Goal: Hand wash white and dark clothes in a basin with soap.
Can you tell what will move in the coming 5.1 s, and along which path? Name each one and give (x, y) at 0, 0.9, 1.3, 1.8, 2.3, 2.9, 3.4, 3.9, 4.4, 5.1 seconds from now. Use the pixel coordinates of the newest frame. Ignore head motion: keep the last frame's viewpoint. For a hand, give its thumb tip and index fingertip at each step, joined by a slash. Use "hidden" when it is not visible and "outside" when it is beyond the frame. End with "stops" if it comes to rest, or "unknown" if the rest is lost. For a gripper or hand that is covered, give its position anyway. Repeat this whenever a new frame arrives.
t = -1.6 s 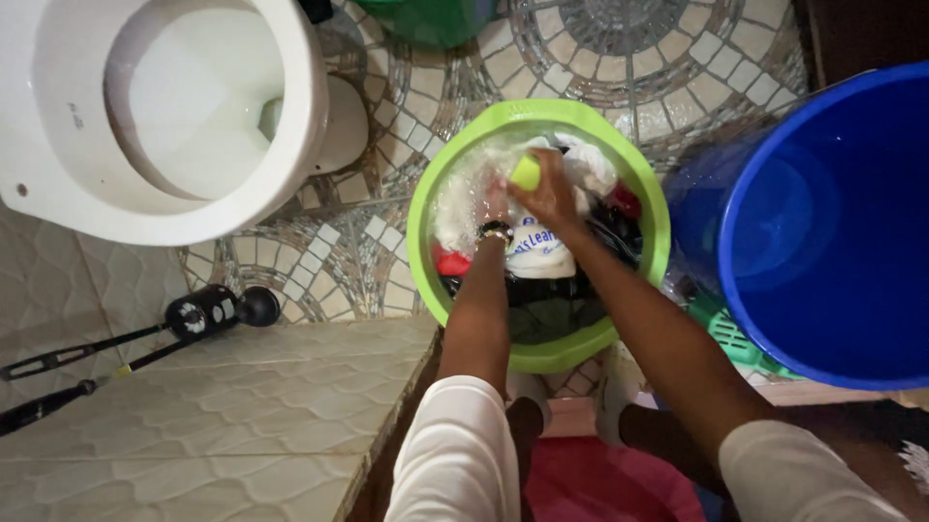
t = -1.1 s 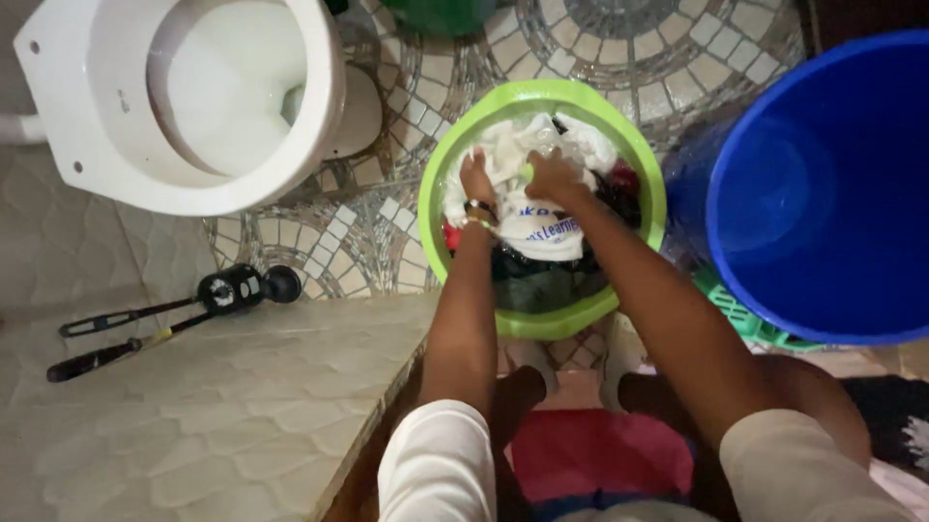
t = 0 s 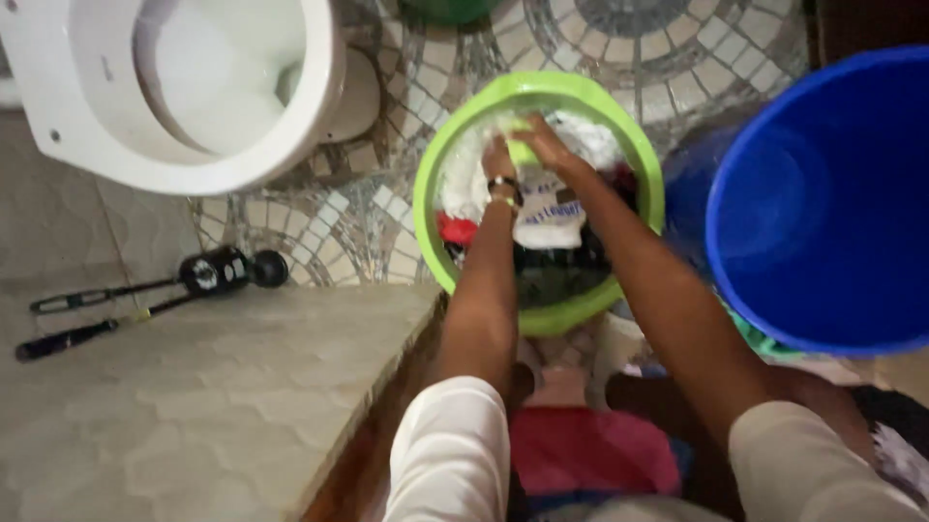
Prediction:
green soap bar: (521, 151) (567, 322) (565, 282) (606, 217) (608, 329) stops
white garment with blue lettering: (540, 200) (525, 170) (517, 142) (561, 163) (583, 169) (610, 149) (587, 162) (549, 149) (580, 153) (563, 188)
left hand: (500, 116)/(499, 118) (515, 136)/(530, 133) (521, 115)/(542, 113) (536, 102)/(559, 112) (589, 121)/(605, 142) (564, 112)/(588, 101) (574, 95)/(582, 141) (587, 113)/(579, 120) (570, 92)/(587, 107) (558, 104)/(570, 128)
right hand: (513, 135)/(517, 116) (521, 153)/(539, 141) (519, 156)/(542, 137) (587, 168)/(602, 194) (631, 100)/(624, 155) (648, 124)/(657, 90) (578, 122)/(584, 135) (550, 153)/(561, 163) (570, 129)/(564, 115) (562, 135)/(564, 143)

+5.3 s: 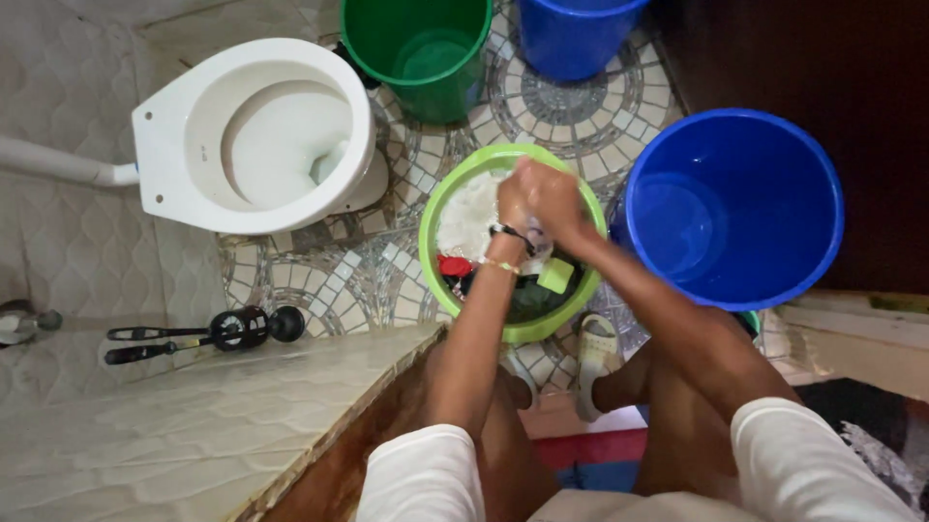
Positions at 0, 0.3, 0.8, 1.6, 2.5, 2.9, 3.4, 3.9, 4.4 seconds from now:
white garment with blue lettering: (534, 229) (547, 213) (526, 205) (584, 169) (539, 179) (544, 174) (501, 192) (519, 215) (531, 222)
left hand: (528, 164)/(539, 184) (546, 174)/(546, 185) (522, 160)/(521, 190) (552, 203)/(550, 193) (532, 189)/(520, 180) (520, 183)/(508, 191) (440, 143)/(469, 167) (511, 168)/(523, 191) (507, 163)/(521, 168)
right hand: (524, 173)/(527, 180) (536, 147)/(543, 165) (505, 200)/(519, 169) (650, 69)/(639, 117) (548, 167)/(569, 156) (563, 132)/(581, 122) (501, 183)/(507, 170) (510, 189)/(515, 187) (514, 176)/(513, 173)

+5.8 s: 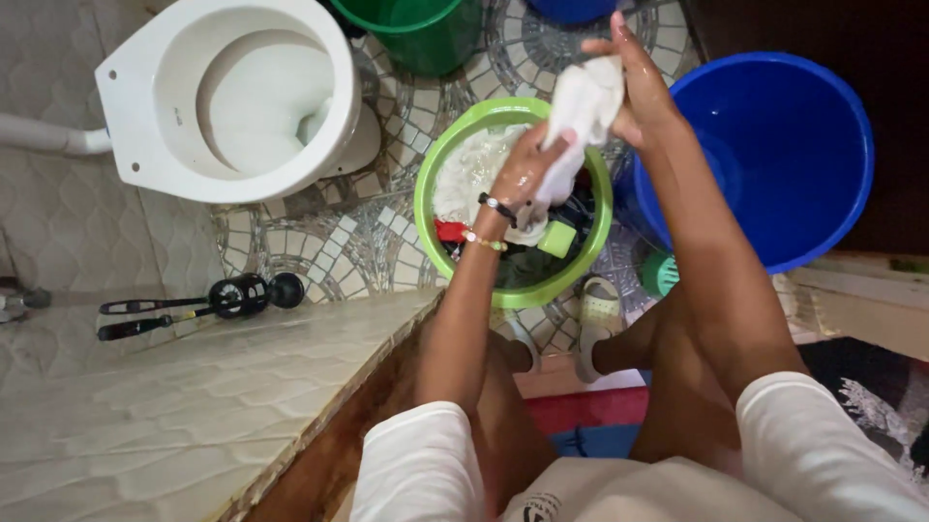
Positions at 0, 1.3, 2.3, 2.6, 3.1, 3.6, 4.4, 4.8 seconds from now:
white garment with blue lettering: (578, 123) (558, 149) (543, 144) (558, 143) (536, 110) (524, 138) (546, 182) (539, 172)
left hand: (572, 135)/(573, 133) (536, 117)/(550, 141) (520, 110)/(542, 119) (537, 104)/(560, 126) (464, 94)/(477, 102) (472, 89)/(485, 92) (544, 118)/(558, 140) (482, 115)/(496, 142)
right hand: (617, 17)/(583, 49) (548, 102)/(559, 134) (536, 108)/(540, 139) (553, 87)/(545, 103) (602, 66)/(602, 44) (561, 118)/(565, 116) (551, 153)/(559, 165) (616, 153)/(600, 166)

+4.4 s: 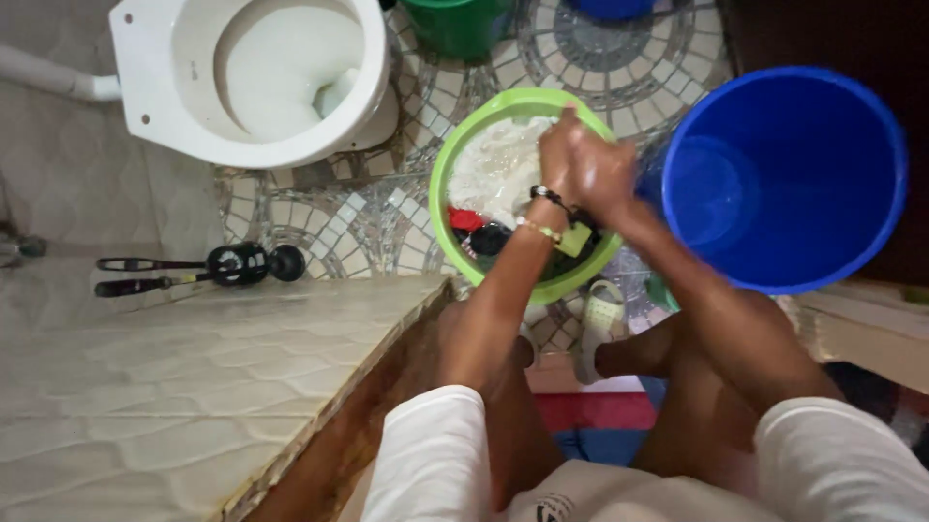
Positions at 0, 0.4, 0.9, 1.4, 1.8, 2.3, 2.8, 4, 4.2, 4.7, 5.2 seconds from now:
green soap bar: (573, 239) (573, 239) (573, 239) (573, 239) (573, 239) (573, 239) (573, 239) (573, 239) (573, 239) (576, 192) (578, 164)
white garment with blue lettering: (569, 174) (564, 163) (593, 156) (576, 173) (579, 174) (544, 189) (573, 153) (563, 183) (557, 153) (541, 173) (539, 166)
left hand: (572, 107)/(584, 132) (510, 98)/(522, 128) (569, 125)/(597, 130) (584, 136)/(580, 133) (588, 173)/(575, 174) (538, 153)/(544, 159) (558, 121)/(570, 131) (548, 135)/(547, 140) (538, 107)/(556, 120) (531, 94)/(539, 129) (547, 104)/(546, 123)
right hand: (578, 144)/(584, 157) (647, 149)/(628, 161) (595, 155)/(598, 134) (567, 133)/(577, 137) (566, 142)/(575, 121) (511, 228)/(497, 212) (598, 121)/(601, 127) (588, 121)/(576, 112) (514, 188)/(519, 169) (565, 129)/(566, 141) (556, 227)/(582, 216)

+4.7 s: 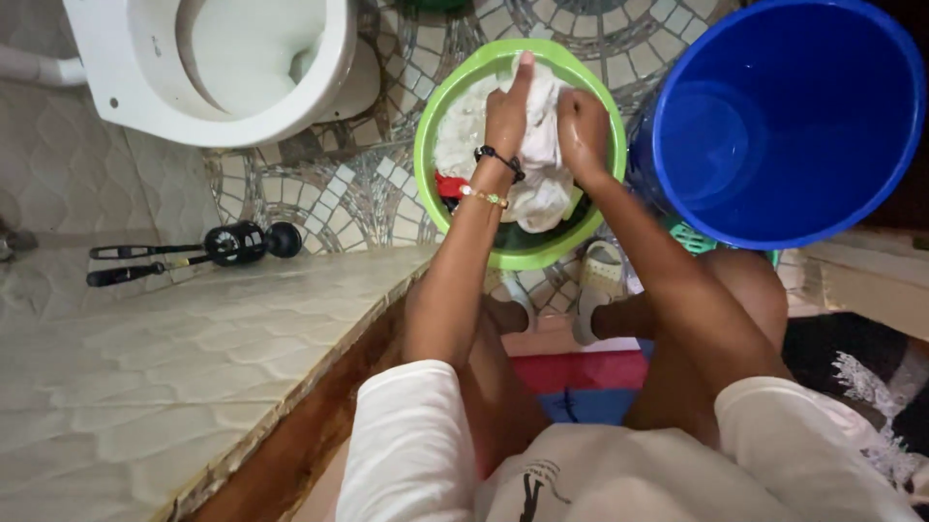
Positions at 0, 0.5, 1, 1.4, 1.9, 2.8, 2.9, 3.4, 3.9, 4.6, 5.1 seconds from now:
green soap bar: (582, 155) (582, 129) (581, 112) (534, 140) (544, 117) (547, 113) (542, 117) (609, 157) (619, 131) (632, 101) (557, 143)
white garment with blue lettering: (540, 145) (536, 137) (527, 153) (521, 167) (540, 190) (518, 169) (518, 160) (537, 127) (533, 117) (534, 102) (525, 106)
left hand: (527, 60)/(537, 97) (544, 70)/(543, 90) (516, 123)/(509, 99) (522, 158)/(513, 142) (513, 137)/(500, 137) (521, 121)/(513, 91) (521, 102)/(517, 79) (507, 102)/(517, 120) (487, 89)/(511, 83) (473, 71)/(482, 99) (484, 79)/(515, 58)
right hand: (565, 97)/(567, 109) (559, 201)/(586, 189) (565, 126)/(609, 106) (525, 154)/(548, 128) (528, 131)/(543, 116) (560, 66)/(536, 104) (567, 66)/(533, 101) (593, 138)/(564, 115) (590, 106)/(573, 76) (614, 75)/(616, 66) (564, 90)/(534, 89)

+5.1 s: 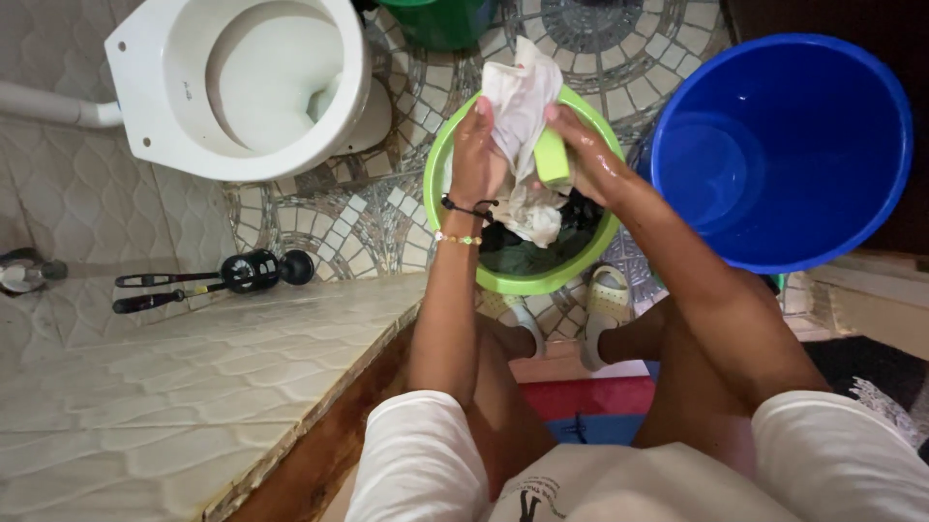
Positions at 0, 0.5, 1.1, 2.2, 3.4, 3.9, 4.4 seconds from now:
green soap bar: (550, 155) (590, 145) (621, 157) (582, 146) (623, 94) (573, 178) hidden
white garment with blue lettering: (521, 123) (518, 123) (572, 135) (555, 176) (557, 154) (528, 137) (576, 131)
left hand: (483, 100)/(511, 81) (463, 95)/(495, 91) (545, 112)/(560, 90) (559, 117)/(572, 112) (500, 108)/(568, 102) (454, 99)/(526, 81) (548, 125)/(567, 97)
right hand: (556, 108)/(529, 108) (568, 133)/(574, 119) (622, 117)/(597, 91) (564, 115)/(544, 87) (595, 102)/(629, 82) (584, 86)/(579, 90) (597, 81)/(617, 67)

